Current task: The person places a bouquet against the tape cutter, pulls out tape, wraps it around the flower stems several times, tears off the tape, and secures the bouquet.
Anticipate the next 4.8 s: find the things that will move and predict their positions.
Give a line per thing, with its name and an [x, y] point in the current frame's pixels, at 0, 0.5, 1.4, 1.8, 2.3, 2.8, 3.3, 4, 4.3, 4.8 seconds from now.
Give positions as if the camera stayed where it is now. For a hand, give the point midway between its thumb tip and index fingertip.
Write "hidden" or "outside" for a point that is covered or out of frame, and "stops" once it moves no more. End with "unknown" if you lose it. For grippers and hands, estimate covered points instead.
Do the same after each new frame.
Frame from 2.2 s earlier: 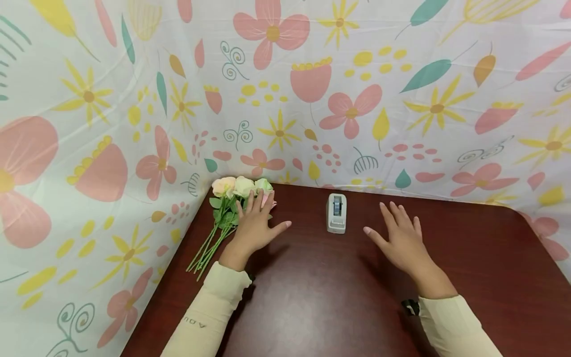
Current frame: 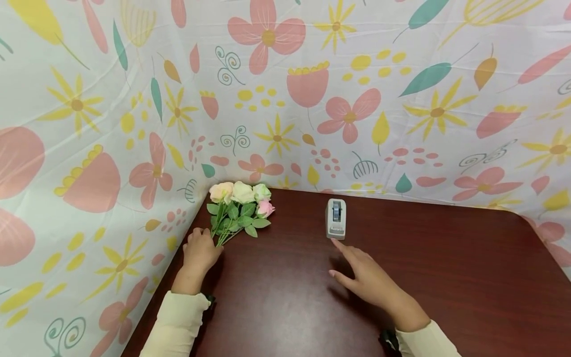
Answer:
bouquet of pastel roses: [234, 210] [233, 210] [233, 210] [234, 211] [235, 210] [235, 210] [238, 206] [246, 204] [253, 202] [262, 195]
left hand: [224, 240] [222, 251] [222, 253] [226, 255] [226, 247] [227, 242] [235, 244] [246, 245] [253, 246] [263, 242]
right hand: [340, 255] [330, 262] [313, 268] [308, 268] [305, 267] [303, 267] [301, 268] [297, 270] [295, 269] [291, 264]

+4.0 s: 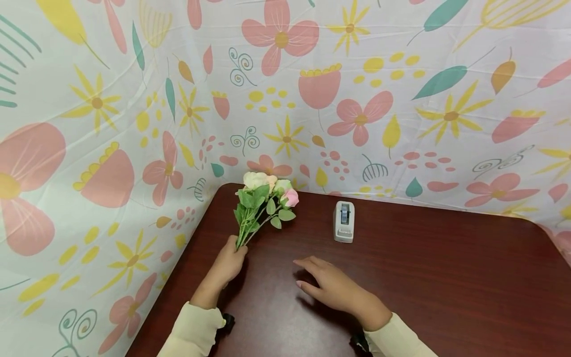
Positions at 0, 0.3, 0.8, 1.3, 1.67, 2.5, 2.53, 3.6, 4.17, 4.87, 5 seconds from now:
bouquet of pastel roses: [257, 204] [264, 202] [274, 196] [288, 187] [298, 186] [319, 190] [319, 190] [302, 191] [287, 197] [292, 197] [296, 199]
left hand: [254, 245] [260, 246] [271, 242] [286, 239] [299, 238] [316, 242] [316, 241] [323, 230] [328, 217] [333, 227] [335, 227]
right hand: [304, 272] [302, 271] [299, 265] [298, 251] [300, 238] [307, 235] [307, 234] [314, 234] stops

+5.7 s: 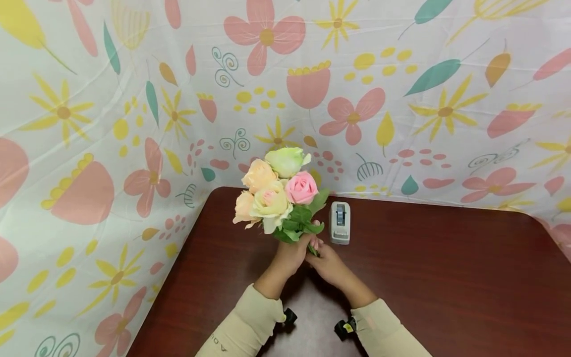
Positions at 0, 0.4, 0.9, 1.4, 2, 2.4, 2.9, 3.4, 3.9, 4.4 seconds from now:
bouquet of pastel roses: [285, 202] [269, 201] [251, 205] [249, 212] [255, 217] [255, 217] [256, 214] [257, 217] stops
left hand: [326, 234] [313, 222] [297, 213] [299, 212] [307, 217] [308, 219] [312, 216] [319, 220] [322, 223] [316, 222]
right hand: [313, 253] [320, 260] [327, 250] [339, 232] [350, 231] [348, 232] [349, 229] stops

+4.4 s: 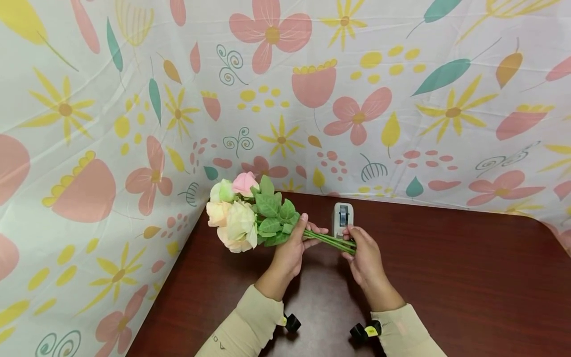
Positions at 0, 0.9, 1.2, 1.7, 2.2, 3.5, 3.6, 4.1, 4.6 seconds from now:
bouquet of pastel roses: [262, 218] [268, 216] [269, 214] [273, 209] [277, 216] [277, 236] [279, 235] [281, 239] [285, 238]
left hand: [320, 223] [321, 227] [323, 227] [337, 249] [350, 254] [339, 253] [339, 251] [344, 250] [347, 248]
right hand: [356, 229] [336, 253] [334, 255] [341, 253] [345, 250] [352, 257] [351, 255] [355, 253] [359, 234]

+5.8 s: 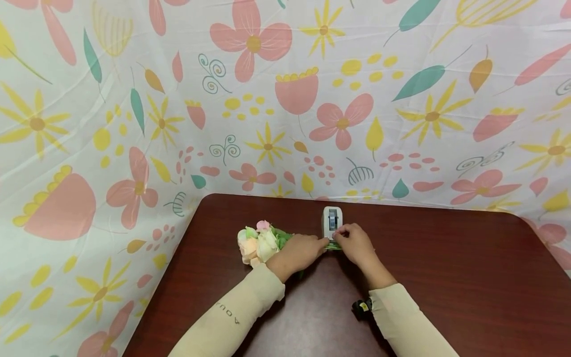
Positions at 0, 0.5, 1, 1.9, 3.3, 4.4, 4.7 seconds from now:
right hand: [345, 234] [344, 234] [344, 230] [346, 234] [346, 249] [349, 246] [348, 245]

